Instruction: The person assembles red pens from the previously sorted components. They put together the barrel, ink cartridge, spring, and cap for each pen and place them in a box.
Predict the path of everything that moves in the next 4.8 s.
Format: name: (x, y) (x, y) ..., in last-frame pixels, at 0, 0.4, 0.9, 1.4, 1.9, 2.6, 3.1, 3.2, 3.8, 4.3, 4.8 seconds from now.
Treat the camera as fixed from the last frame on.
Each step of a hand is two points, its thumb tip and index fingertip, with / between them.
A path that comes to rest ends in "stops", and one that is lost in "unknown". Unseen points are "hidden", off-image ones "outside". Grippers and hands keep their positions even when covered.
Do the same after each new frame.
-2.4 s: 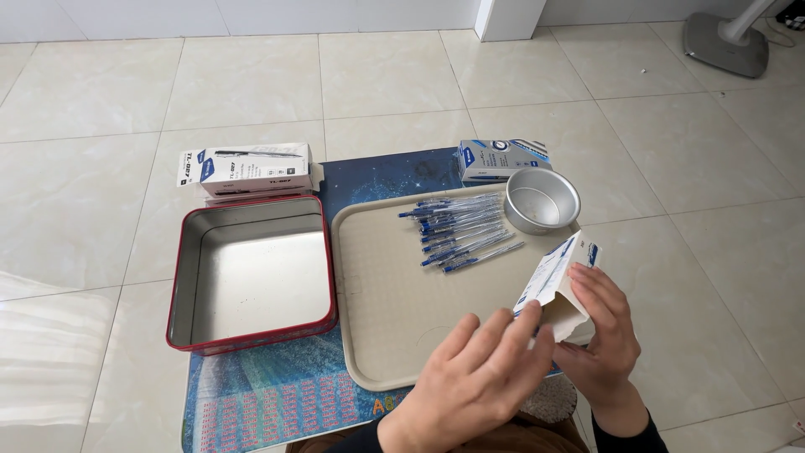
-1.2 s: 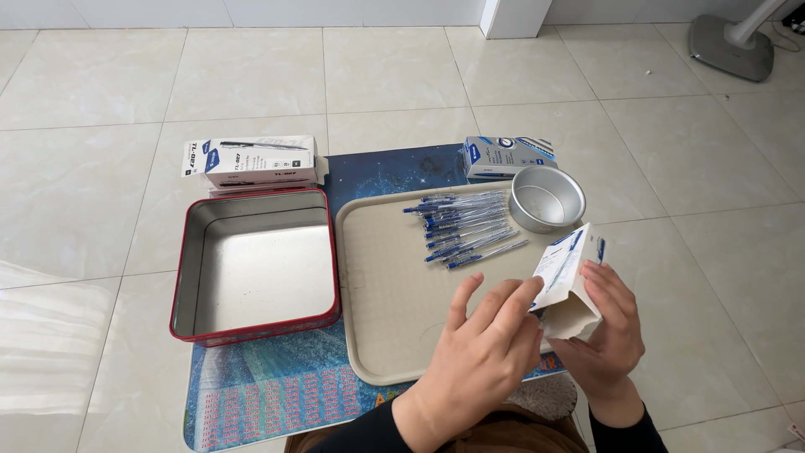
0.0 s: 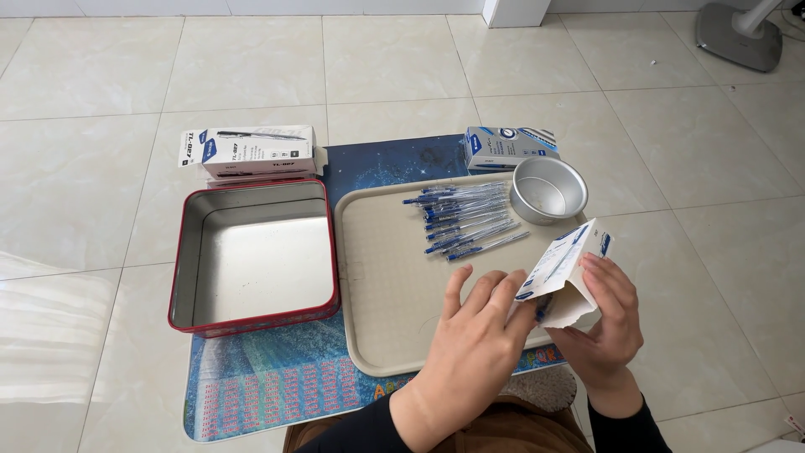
white and blue pen box: (565, 276) (576, 272) (576, 273) (578, 273) (575, 273) (583, 269) (579, 272) (579, 272) (574, 269) (576, 271) (569, 273)
clear blue pen: (489, 247) (489, 247) (490, 250) (484, 258) (492, 277) (573, 304) hidden hidden hidden hidden hidden
clear blue pen: hidden hidden hidden hidden hidden hidden hidden (468, 243) (581, 308) (550, 299) hidden
left hand: (518, 313)/(529, 303) (449, 262)/(449, 263) (444, 263)/(456, 264) (436, 260)/(447, 252) (462, 287)/(471, 286) (560, 322)/(546, 296) (482, 266)/(474, 261) (454, 269)/(449, 258) (543, 359)/(523, 351) (554, 320)/(533, 257) (427, 272)/(429, 256)
right hand: (547, 308)/(587, 278) (556, 290)/(608, 267) (557, 291)/(609, 266) (558, 292)/(610, 267) (558, 289)/(607, 264) (554, 293)/(603, 267) (557, 293)/(607, 267) (556, 291)/(608, 266) (570, 288)/(608, 268) (550, 304)/(603, 269) (544, 290)/(599, 263)

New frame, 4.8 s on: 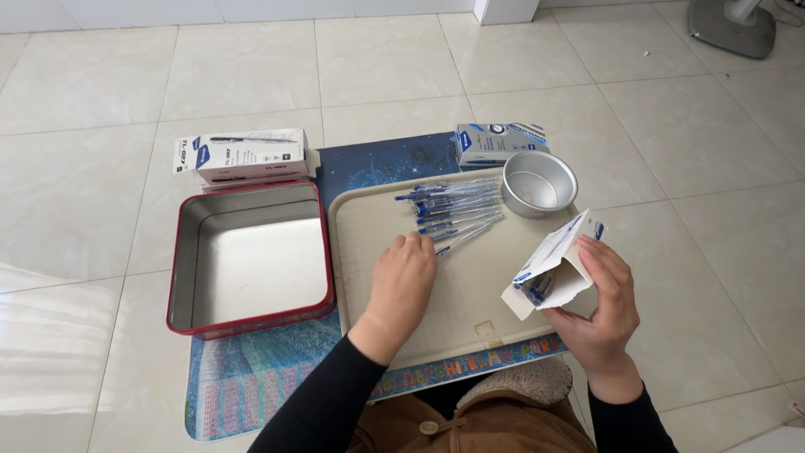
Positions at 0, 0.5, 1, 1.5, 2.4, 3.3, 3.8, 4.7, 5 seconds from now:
clear blue pen: (458, 242) (536, 307) hidden hidden hidden hidden hidden hidden hidden
clear blue pen: hidden (465, 228) (465, 228) (462, 245) hidden hidden hidden hidden hidden
clear blue pen: hidden hidden hidden hidden (459, 222) (498, 289) hidden hidden hidden
clear blue pen: hidden hidden hidden hidden hidden (463, 212) (461, 222) (459, 231) (486, 254)
left hand: (418, 269)/(419, 254) (515, 348)/(512, 334) (458, 240)/(440, 241) (433, 251)/(438, 253) (469, 263)/(483, 242) (461, 305)/(469, 290) (488, 253)/(484, 216) (417, 255)/(429, 245) (440, 261)/(448, 254)

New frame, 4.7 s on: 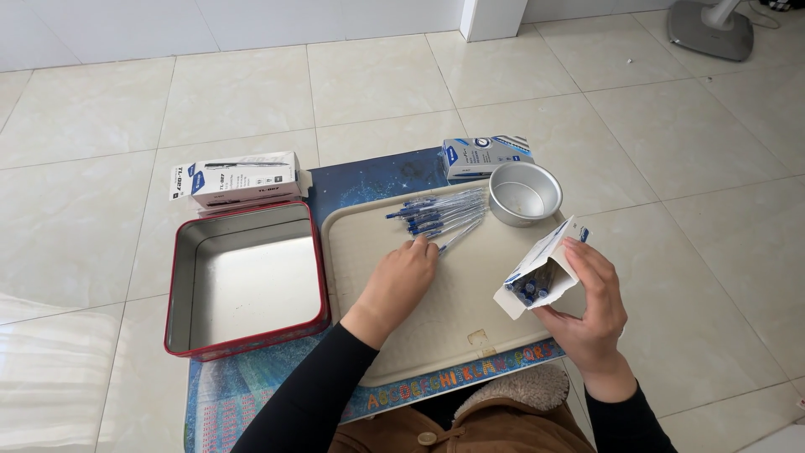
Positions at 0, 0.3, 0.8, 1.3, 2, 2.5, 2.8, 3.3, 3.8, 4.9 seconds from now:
clear blue pen: (453, 243) (474, 265) (496, 307) hidden hidden hidden hidden hidden hidden hidden
clear blue pen: hidden hidden (445, 232) (445, 232) (437, 284) (525, 297) hidden hidden hidden hidden
clear blue pen: hidden hidden hidden hidden (446, 232) (446, 232) (450, 224) (453, 216) (542, 278) hidden
clear blue pen: hidden hidden hidden hidden hidden hidden hidden (423, 210) (423, 210) (462, 226)
left hand: (413, 268)/(424, 258) (430, 274)/(437, 267) (493, 364)/(513, 328) (443, 258)/(444, 251) (390, 316)/(388, 315) (537, 327)/(523, 281) (478, 258)/(485, 254) (448, 240)/(454, 235) (554, 287)/(545, 275) (450, 235)/(459, 222)
right hand: (525, 285)/(569, 252) (530, 282)/(568, 254) (525, 304)/(557, 260) (520, 288)/(562, 258) (523, 286)/(558, 258) (512, 314)/(552, 263) (524, 287)/(572, 256) (527, 284)/(571, 252) (543, 278)/(572, 252) (529, 283)/(576, 247)

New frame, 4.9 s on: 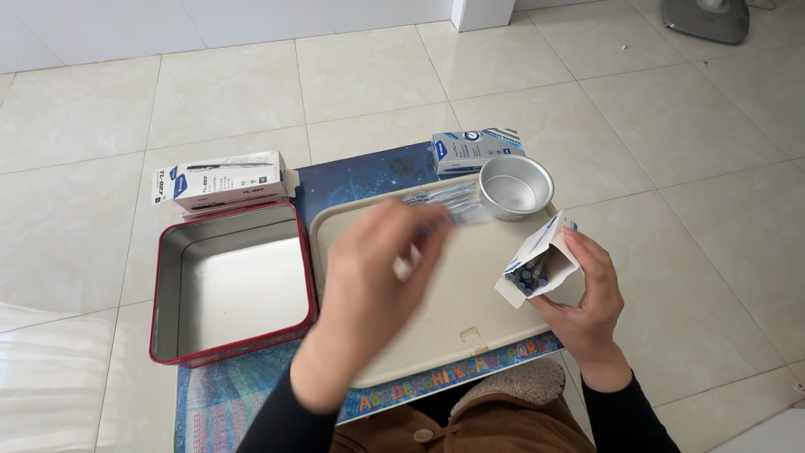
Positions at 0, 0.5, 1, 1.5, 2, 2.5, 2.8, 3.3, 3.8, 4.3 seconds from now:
clear blue pen: hidden hidden (455, 220) (519, 272) hidden hidden hidden hidden hidden hidden
clear blue pen: hidden hidden hidden hidden hidden (460, 239) (484, 217) hidden hidden hidden
clear blue pen: hidden hidden hidden hidden hidden hidden hidden hidden (447, 232) (527, 280)
left hand: (440, 230)/(448, 216) (553, 299)/(555, 244) (433, 227)/(442, 213) (527, 283)/(534, 268) (492, 234)/(487, 211) (440, 243)/(446, 237) (495, 246)/(497, 224) (529, 251)/(532, 218) (423, 239)/(429, 232) (486, 297)/(477, 310)

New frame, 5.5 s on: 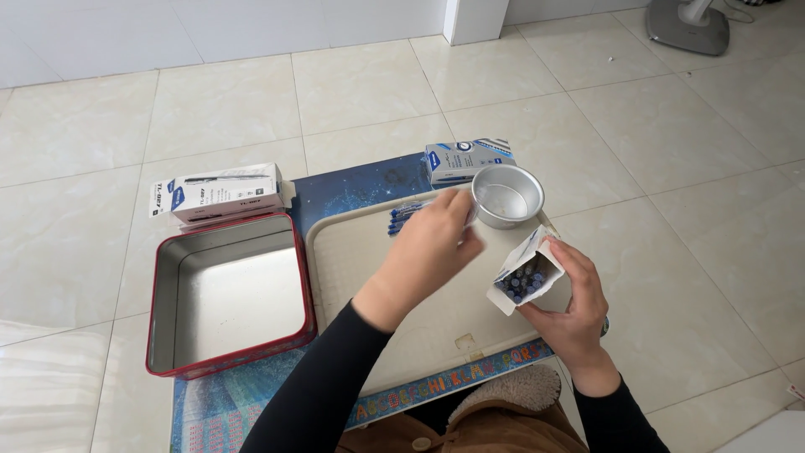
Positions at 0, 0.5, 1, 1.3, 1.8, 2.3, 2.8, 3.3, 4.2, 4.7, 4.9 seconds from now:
white and blue pen box: (527, 269) (534, 263) (528, 263) (522, 270) (524, 269) (525, 270) (544, 275) (528, 272) (535, 269) (531, 279) (523, 275)
clear blue pen: (469, 219) (523, 265) hidden hidden hidden hidden hidden hidden hidden hidden hidden
clear blue pen: hidden hidden hidden hidden (440, 223) (444, 234) (546, 269) hidden hidden hidden hidden
clear blue pen: hidden hidden hidden hidden hidden (434, 225) (434, 225) (434, 225) (536, 262) (535, 265) hidden
left hand: (466, 232)/(467, 218) (513, 266)/(523, 256) (529, 273)/(534, 242) (431, 226)/(431, 210) (410, 233)/(419, 223) (425, 251)/(425, 245) (533, 276)/(542, 263) (454, 218)/(453, 208) (488, 279)/(481, 294) (535, 287)/(520, 252) (454, 211)/(451, 204)

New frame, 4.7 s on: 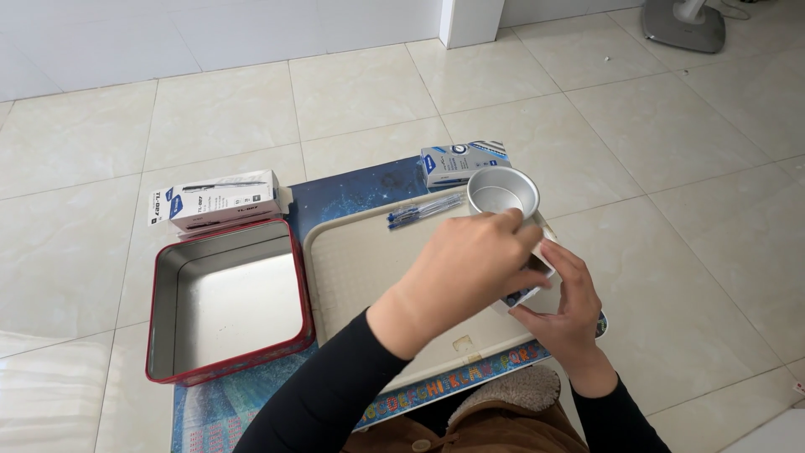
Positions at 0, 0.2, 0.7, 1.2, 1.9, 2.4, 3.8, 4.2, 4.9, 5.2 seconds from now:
clear blue pen: (428, 215) (429, 219) (431, 224) (479, 220) (526, 276) (528, 274) hidden hidden hidden hidden
clear blue pen: hidden hidden hidden hidden (428, 215) (428, 215) (455, 226) (530, 288) hidden hidden
left hand: (534, 283)/(518, 249) (452, 210)/(449, 202) (408, 234)/(414, 224) (471, 234)/(461, 227) (492, 278)/(501, 282) (518, 277)/(524, 266) (431, 240)/(430, 235) (533, 293)/(533, 279) (546, 288)/(543, 280) (536, 265)/(541, 238)

